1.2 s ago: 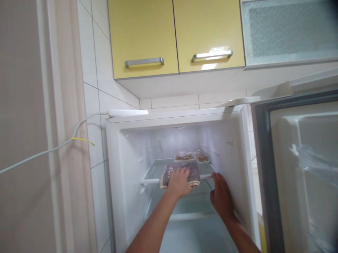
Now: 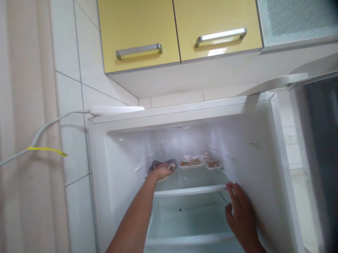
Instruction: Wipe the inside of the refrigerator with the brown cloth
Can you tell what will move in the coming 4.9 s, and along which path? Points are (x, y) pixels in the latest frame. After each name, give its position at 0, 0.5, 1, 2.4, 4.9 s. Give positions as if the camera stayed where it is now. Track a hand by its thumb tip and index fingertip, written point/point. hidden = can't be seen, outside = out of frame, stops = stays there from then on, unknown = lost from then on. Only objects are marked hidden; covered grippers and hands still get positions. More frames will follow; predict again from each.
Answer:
brown patterned cloth: hidden hidden (159, 179) (212, 180) hidden
right hand: (230, 203)/(227, 185) (229, 202)/(225, 185) (232, 205)/(225, 185) (237, 202)/(232, 177) (232, 205)/(224, 185)

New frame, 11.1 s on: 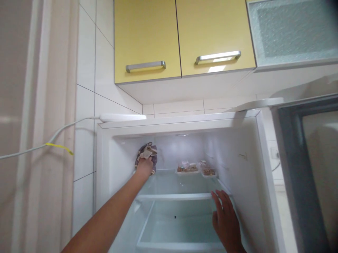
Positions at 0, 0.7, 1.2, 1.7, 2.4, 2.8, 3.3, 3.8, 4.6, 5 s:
brown patterned cloth: (146, 157) (138, 149) (150, 150) (150, 160) (150, 156) (159, 148) (183, 145) (178, 146) (165, 161) (163, 165)
left hand: (155, 166)/(154, 164) (147, 156)/(146, 154) (154, 158)/(156, 157) (155, 171)/(157, 172) (155, 161)/(158, 158) (163, 144)/(156, 144) (190, 152)/(192, 143) (180, 150)/(185, 144) (168, 164)/(174, 161) (167, 167)/(172, 166)
right hand: (219, 211)/(212, 194) (220, 211)/(212, 193) (217, 207)/(211, 193) (219, 210)/(212, 194) (219, 208)/(211, 194) (217, 207)/(211, 194) (215, 204)/(212, 194) (218, 206)/(213, 193) stops

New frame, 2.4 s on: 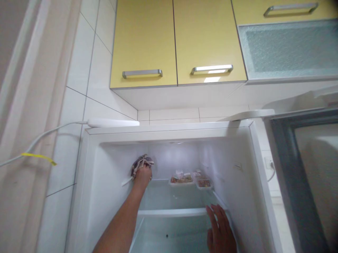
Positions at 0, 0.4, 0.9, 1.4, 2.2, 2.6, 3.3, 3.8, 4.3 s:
brown patterned cloth: (142, 166) (152, 156) (178, 154) (173, 155) (159, 170) (157, 175) (154, 158) (194, 157) (159, 153)
left hand: (147, 171)/(151, 168) (157, 153)/(149, 153) (185, 161)/(187, 152) (175, 159)/(181, 153) (162, 174)/(168, 171) (160, 178)/(165, 177) (157, 157)/(151, 153) (198, 159)/(198, 152) (163, 157)/(167, 150)
right hand: (215, 227)/(207, 210) (213, 225)/(207, 210) stops

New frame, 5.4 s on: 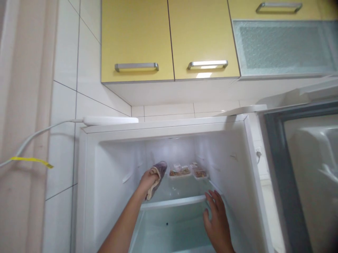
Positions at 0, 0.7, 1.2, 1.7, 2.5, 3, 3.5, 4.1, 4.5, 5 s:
brown patterned cloth: hidden (205, 181) (203, 159) (203, 154) (204, 148) (216, 151) (230, 174) (220, 172) (205, 155) (201, 155)
right hand: (209, 210)/(205, 195) (200, 185)/(206, 174) (203, 173)/(202, 159) unknown

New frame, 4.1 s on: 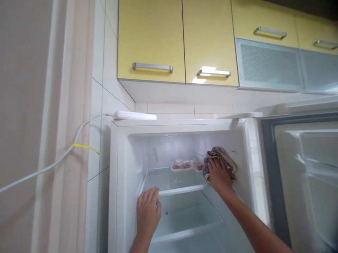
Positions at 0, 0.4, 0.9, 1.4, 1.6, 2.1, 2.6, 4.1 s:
brown patterned cloth: (220, 164) (205, 151) (200, 151) (212, 153) (218, 162) (214, 160) (215, 161) (203, 150)
right hand: (210, 173)/(209, 163) (201, 156)/(197, 153) (196, 157)/(196, 158) (207, 165)/(205, 165) (213, 175)/(211, 174) (211, 175)/(208, 174) (211, 175)/(210, 175) (198, 158)/(197, 159)

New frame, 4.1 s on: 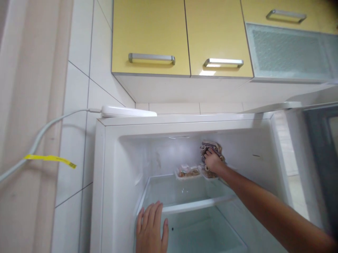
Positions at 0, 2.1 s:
right hand: (207, 163)/(206, 163) (219, 146)/(206, 148)

